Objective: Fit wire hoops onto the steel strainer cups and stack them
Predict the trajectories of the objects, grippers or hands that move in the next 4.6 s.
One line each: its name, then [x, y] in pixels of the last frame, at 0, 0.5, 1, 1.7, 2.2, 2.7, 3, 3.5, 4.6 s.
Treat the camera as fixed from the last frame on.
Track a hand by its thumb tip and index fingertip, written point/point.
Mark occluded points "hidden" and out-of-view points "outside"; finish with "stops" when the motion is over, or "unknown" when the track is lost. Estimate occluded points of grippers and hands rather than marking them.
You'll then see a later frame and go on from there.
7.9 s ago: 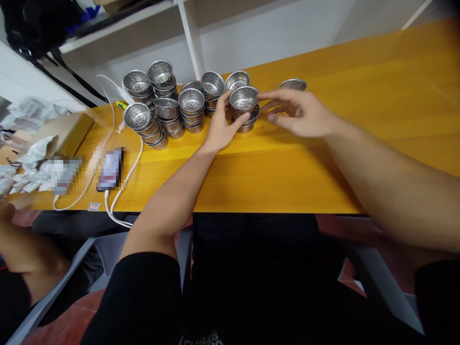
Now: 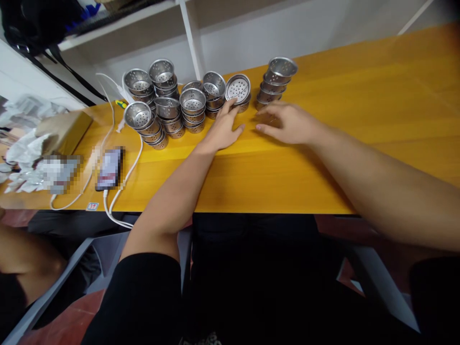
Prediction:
perforated steel strainer cup: [238, 89] [238, 93] [250, 93] [250, 109] [246, 111] [246, 117] [246, 119] [246, 120] [266, 84]
thin wire hoop: hidden hidden hidden hidden [258, 107] [257, 116] [257, 118] [256, 118] hidden
left hand: [243, 122]/[244, 108] [238, 128]/[243, 109] [251, 113]/[246, 108] [252, 123]/[252, 90] [257, 118]/[250, 100] [255, 113]/[248, 118] [255, 116]/[248, 118] [254, 116]/[247, 120] [249, 121]/[245, 101]
right hand: [251, 128]/[249, 119] [251, 128]/[250, 120] [254, 119]/[252, 90] [246, 138]/[241, 124] [261, 110]/[251, 102] [254, 131]/[245, 124] [254, 130]/[245, 124] [252, 133]/[250, 128] [267, 100]/[270, 103]

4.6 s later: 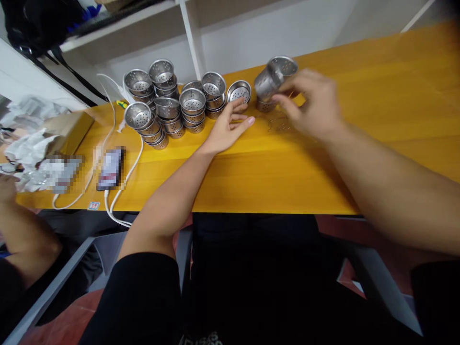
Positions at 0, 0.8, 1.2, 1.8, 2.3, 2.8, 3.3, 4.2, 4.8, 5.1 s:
perforated steel strainer cup: [267, 83] [288, 58] [289, 58] [289, 58] [289, 58] [280, 63] [273, 62] [279, 59] stops
perforated steel strainer cup: [239, 93] [239, 93] [239, 93] [237, 98] [239, 103] [237, 103] [238, 104] [240, 112] [248, 110] [247, 111]
left hand: [250, 121]/[246, 100] [248, 130]/[248, 114] [250, 126]/[249, 109] [238, 132]/[245, 118] [238, 129]/[243, 123] [238, 130]/[243, 124] [236, 126]/[241, 124] [242, 119]/[240, 116] [251, 122]/[246, 87] [251, 121]/[252, 95]
right hand: [267, 100]/[271, 103] [285, 81]/[287, 52] [286, 88]/[299, 42] [296, 79]/[297, 48] [276, 90]/[300, 29] [266, 88]/[264, 48] [263, 94]/[255, 56] [276, 105]/[299, 55] [251, 131]/[241, 122] [244, 133]/[239, 125]

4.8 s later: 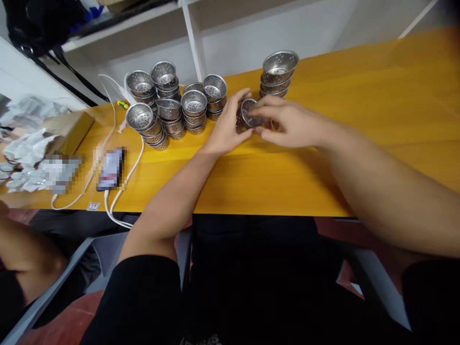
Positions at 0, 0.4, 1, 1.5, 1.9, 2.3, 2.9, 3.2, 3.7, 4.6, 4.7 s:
perforated steel strainer cup: [250, 112] [249, 113] [257, 105] [247, 103] [250, 107] [250, 109] [245, 104] [246, 104] [243, 105] [248, 113] [252, 107]
thin wire hoop: hidden hidden hidden [259, 100] [260, 110] [260, 112] [262, 124] [260, 129] [260, 129] hidden hidden
left hand: [252, 124]/[247, 90] [251, 123]/[253, 97] [255, 116]/[248, 95] [241, 109]/[241, 94] [249, 110]/[246, 95] [250, 114]/[244, 93] [246, 119]/[234, 90] [246, 119]/[234, 91] [247, 119]/[232, 91] [252, 128]/[243, 104] [251, 128]/[242, 103]
right hand: [252, 133]/[243, 124] [245, 134]/[240, 127] [251, 114]/[261, 88] [249, 119]/[251, 111] [251, 127]/[253, 121] [250, 126]/[258, 120] [256, 132]/[265, 131] [257, 126]/[263, 123] unknown

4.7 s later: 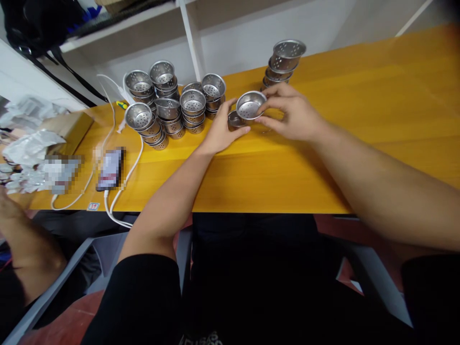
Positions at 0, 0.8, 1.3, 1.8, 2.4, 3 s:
perforated steel strainer cup: [251, 105] hidden hidden [246, 122] stops
perforated steel strainer cup: [236, 120] [245, 111] [243, 116] [244, 111] [242, 115] [232, 108]
thin wire hoop: hidden hidden hidden [257, 104] [253, 115] [267, 123]
left hand: [250, 127]/[240, 102] [252, 123]/[240, 97] [251, 129]/[250, 103] [250, 121]/[246, 103] [246, 113]/[246, 109] [244, 110]/[228, 89]
right hand: [250, 121]/[249, 114] [248, 130]/[254, 125] [244, 132]/[238, 127] [248, 115]/[249, 105] [249, 129]/[249, 126] [266, 125]/[270, 121]

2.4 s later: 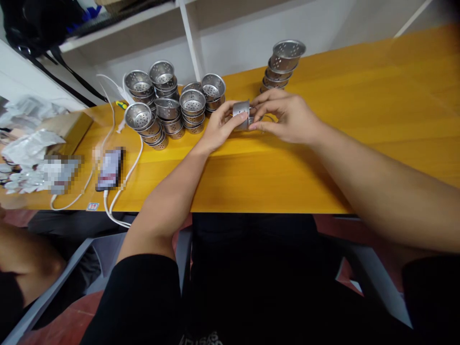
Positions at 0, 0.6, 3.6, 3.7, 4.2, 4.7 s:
perforated steel strainer cup: [241, 115] [232, 108] [243, 114] stops
perforated steel strainer cup: [213, 86] [213, 86] [214, 82] [215, 75] [266, 43] [243, 96]
perforated steel strainer cup: hidden hidden [214, 98] [215, 98] [249, 74] [236, 119]
thin wire hoop: [252, 115] [267, 123] hidden hidden hidden hidden
left hand: [245, 113]/[246, 109] [244, 110]/[228, 89] [239, 133]/[235, 114] [239, 132]/[235, 113] [243, 122]/[231, 91] [248, 123]/[236, 84]
right hand: [249, 129]/[249, 126] [266, 125]/[270, 121] [213, 99]/[215, 100] [216, 93]/[215, 94] [253, 76]/[264, 75] [242, 119]/[241, 119]

